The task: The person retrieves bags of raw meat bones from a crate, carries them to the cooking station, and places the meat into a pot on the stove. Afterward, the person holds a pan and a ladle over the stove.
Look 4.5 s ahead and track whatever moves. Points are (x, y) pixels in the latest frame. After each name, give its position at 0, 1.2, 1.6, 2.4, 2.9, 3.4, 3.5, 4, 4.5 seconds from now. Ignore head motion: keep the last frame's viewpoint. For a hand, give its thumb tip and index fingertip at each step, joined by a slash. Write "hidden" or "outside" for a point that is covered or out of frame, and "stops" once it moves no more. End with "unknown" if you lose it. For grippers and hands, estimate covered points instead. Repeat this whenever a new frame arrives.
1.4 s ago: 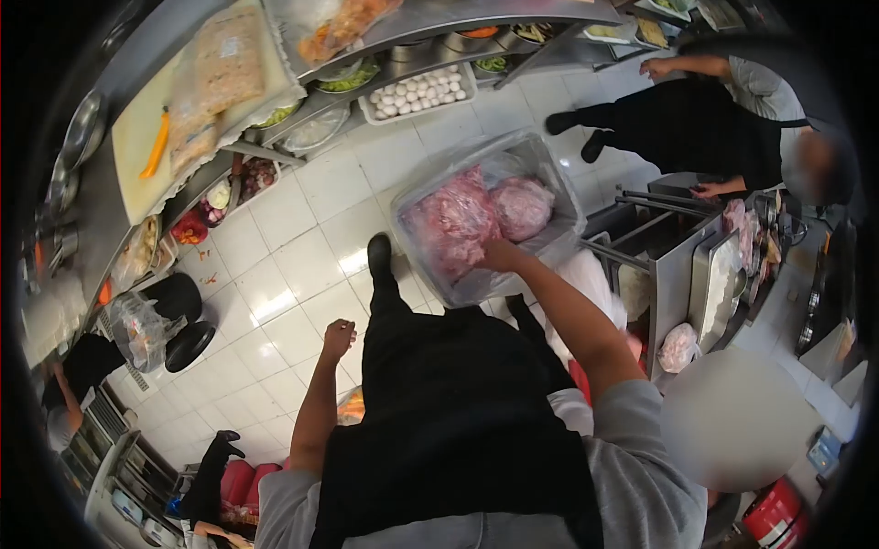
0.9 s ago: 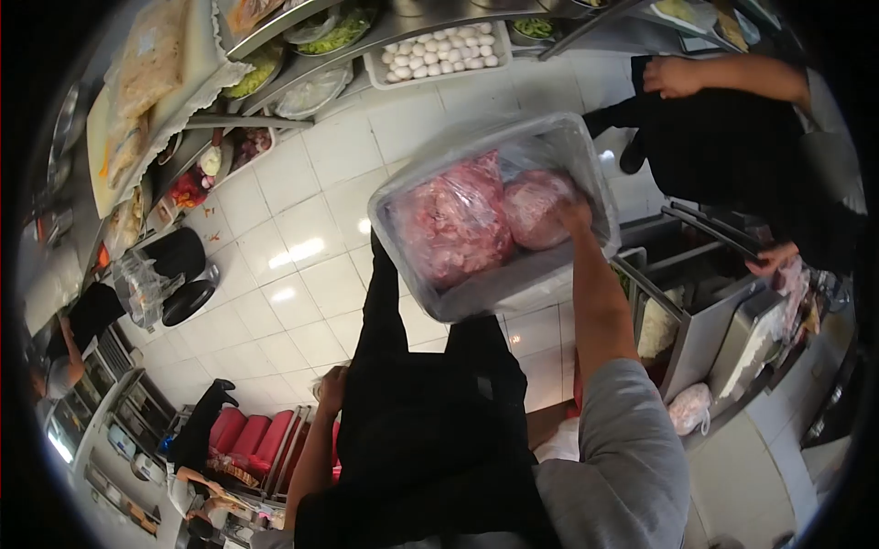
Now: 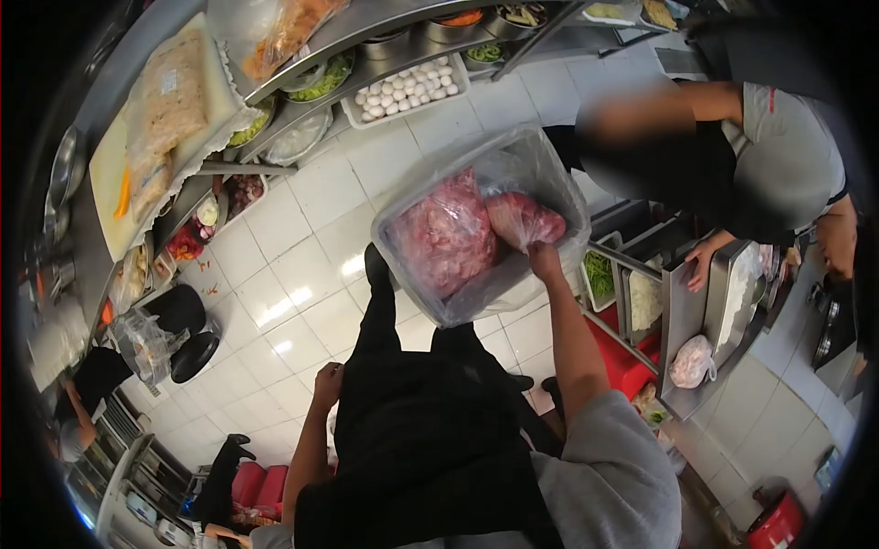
clear bag of ground meat: (523, 220) (279, 425) (317, 436) (306, 462) (255, 504) (179, 536) (168, 534) (134, 516) (113, 494)
left hand: (342, 367)/(343, 368) (292, 422)/(284, 404) (321, 428)/(315, 420) (314, 457)/(310, 457) (258, 498)/(262, 499) (180, 548)/(181, 547) (172, 546)/(173, 545) (140, 523)/(141, 521) (116, 500)/(115, 497)
right hand: (528, 248)/(530, 249) (307, 442)/(301, 431) (445, 331)/(450, 328) (381, 342)/(387, 338) (269, 375)/(274, 373) (177, 497)/(192, 500) (166, 499)/(182, 510) (128, 493)/(138, 495) (108, 474)/(114, 473)

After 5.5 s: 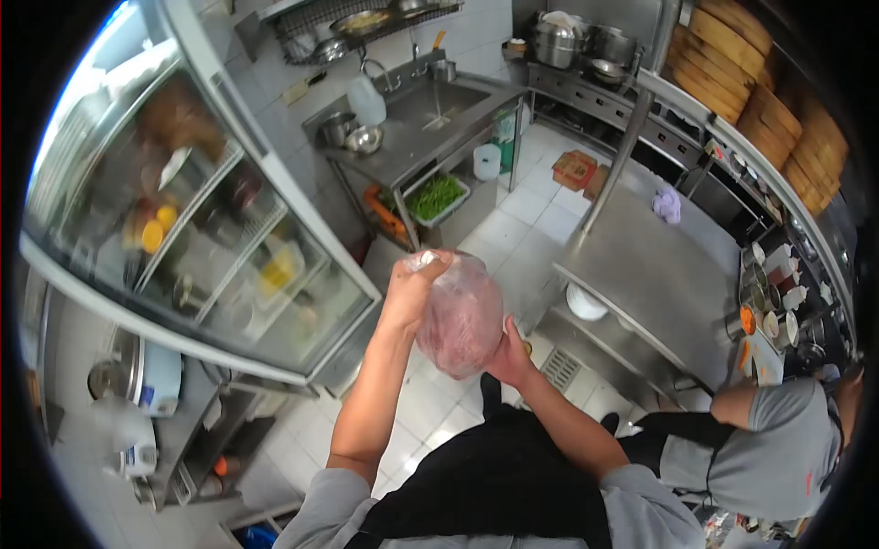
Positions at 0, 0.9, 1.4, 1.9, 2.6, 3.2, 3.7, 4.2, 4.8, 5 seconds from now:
clear bag of ground meat: (457, 314) (421, 103) (441, 125) hidden hidden hidden hidden hidden hidden hidden
left hand: (447, 259)/(451, 257) (403, 79)/(403, 81) (445, 120)/(446, 124) (489, 85)/(490, 85) (514, 374)/(519, 380) outside (603, 543)/(606, 533) outside outside outside
right hand: (511, 314)/(473, 314) (524, 217)/(522, 227) (500, 315)/(499, 319) (462, 334)/(458, 340) (445, 478)/(444, 476) (387, 474)/(389, 475) outside outside unknown

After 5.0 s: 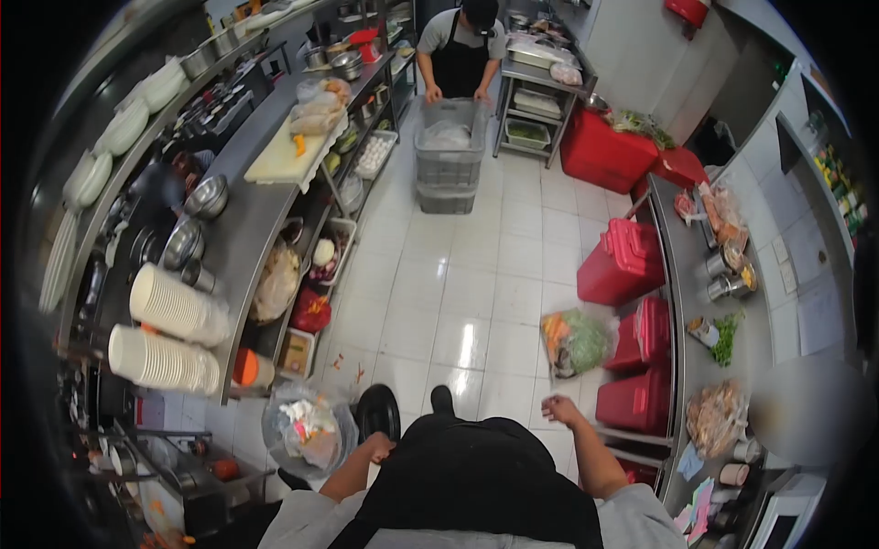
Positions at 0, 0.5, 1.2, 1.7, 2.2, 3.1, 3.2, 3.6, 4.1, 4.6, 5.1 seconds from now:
left hand: (395, 446)/(388, 450) (430, 268)/(425, 274) (404, 255)/(401, 262) (404, 217)/(401, 222) (421, 223)/(419, 232) (417, 224)/(415, 232) (415, 225)/(414, 233) (414, 236)/(413, 242) stops
right hand: (546, 401)/(543, 403) (555, 378)/(556, 373) (529, 229)/(530, 234) (524, 211)/(525, 216) (524, 194)/(526, 200) (524, 209)/(526, 217) (524, 209)/(526, 217) (523, 212)/(526, 219) (522, 215)/(525, 220) (521, 211)/(524, 217) (522, 208)/(523, 215)

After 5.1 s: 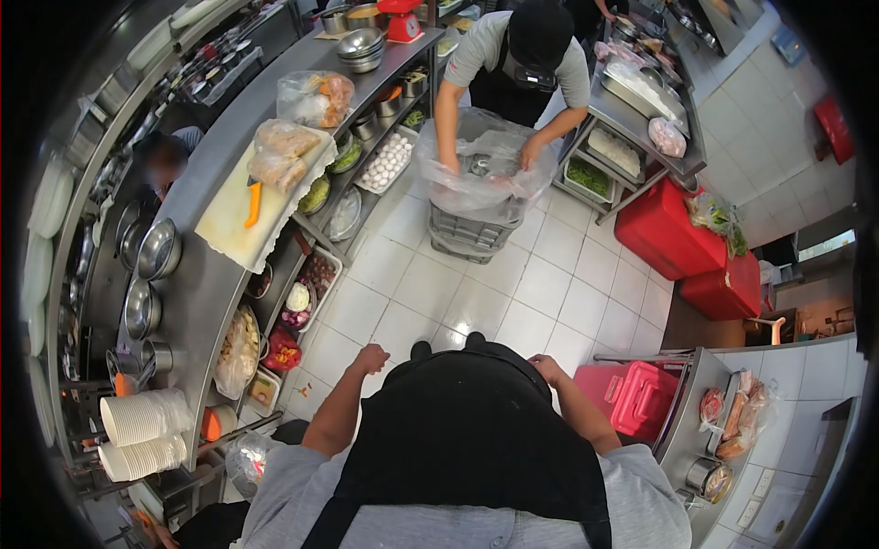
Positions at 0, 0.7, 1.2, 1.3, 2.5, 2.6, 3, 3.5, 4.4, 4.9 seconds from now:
right hand: (526, 363)/(526, 366) (520, 369)/(523, 368) (524, 366)/(524, 368) (523, 366)/(524, 368) (519, 370)/(521, 365) (518, 368)/(520, 364) (516, 365)/(519, 362) (513, 365)/(513, 365) (505, 369)/(509, 364) (506, 370)/(510, 367)

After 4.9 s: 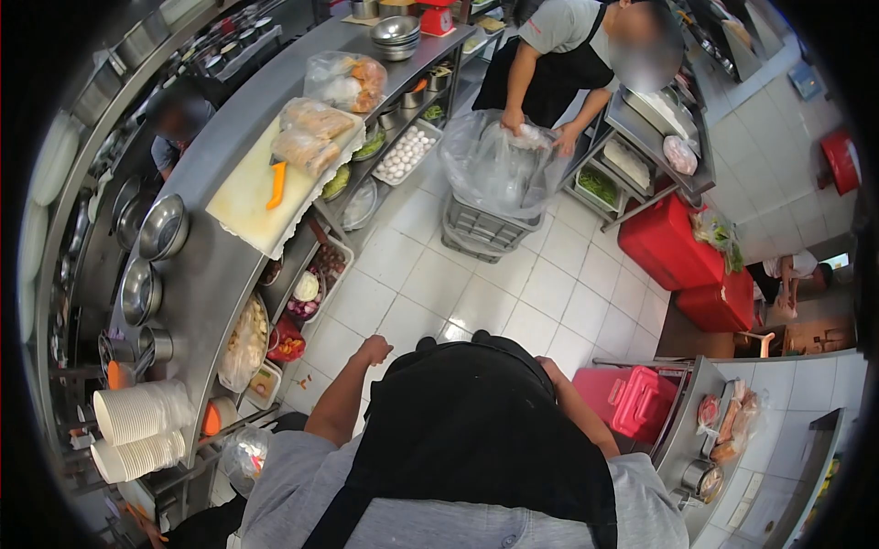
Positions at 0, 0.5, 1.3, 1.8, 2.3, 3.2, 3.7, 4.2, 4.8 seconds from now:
left hand: (386, 357)/(386, 355) (383, 358)/(384, 356) (407, 337)/(408, 346) (448, 371)/(446, 376) (454, 320)/(453, 320) (455, 322)/(455, 322) (443, 328)/(447, 327) (405, 319)/(405, 326) (429, 189)/(424, 198)
right hand: (525, 369)/(528, 366) (526, 367)/(529, 365) (488, 224)/(496, 214) (483, 219)/(491, 215) (483, 222)/(493, 223) (499, 225)/(507, 226) (497, 229)/(505, 222) (500, 241)/(504, 236) (528, 209)/(530, 237)

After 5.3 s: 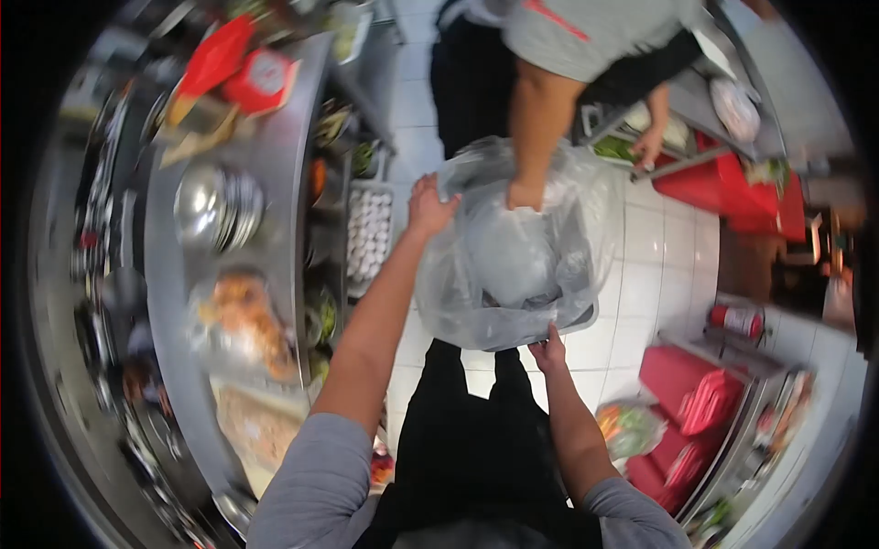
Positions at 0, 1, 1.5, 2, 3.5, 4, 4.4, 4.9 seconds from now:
grey crate with plastic liner: (516, 253) (540, 313) (548, 365) (591, 411) (614, 271) stops
clear bag of raw meat bones: hidden hidden (504, 217) (504, 217) (511, 225) (543, 370) (515, 417) (504, 380)
left hand: (458, 196)/(430, 172) (531, 228)/(526, 255) (504, 321)/(490, 314) (570, 360)/(565, 353) (503, 230)/(491, 229) (532, 399)/(527, 395) (497, 321)/(496, 320) (482, 240)/(482, 234)
right hand: (553, 323)/(542, 323) (543, 380)/(537, 386) (574, 419)/(570, 426) (585, 470)/(579, 475) (488, 460)/(482, 464) (542, 415)/(529, 405) (516, 432)/(512, 427) (505, 412)/(502, 406)

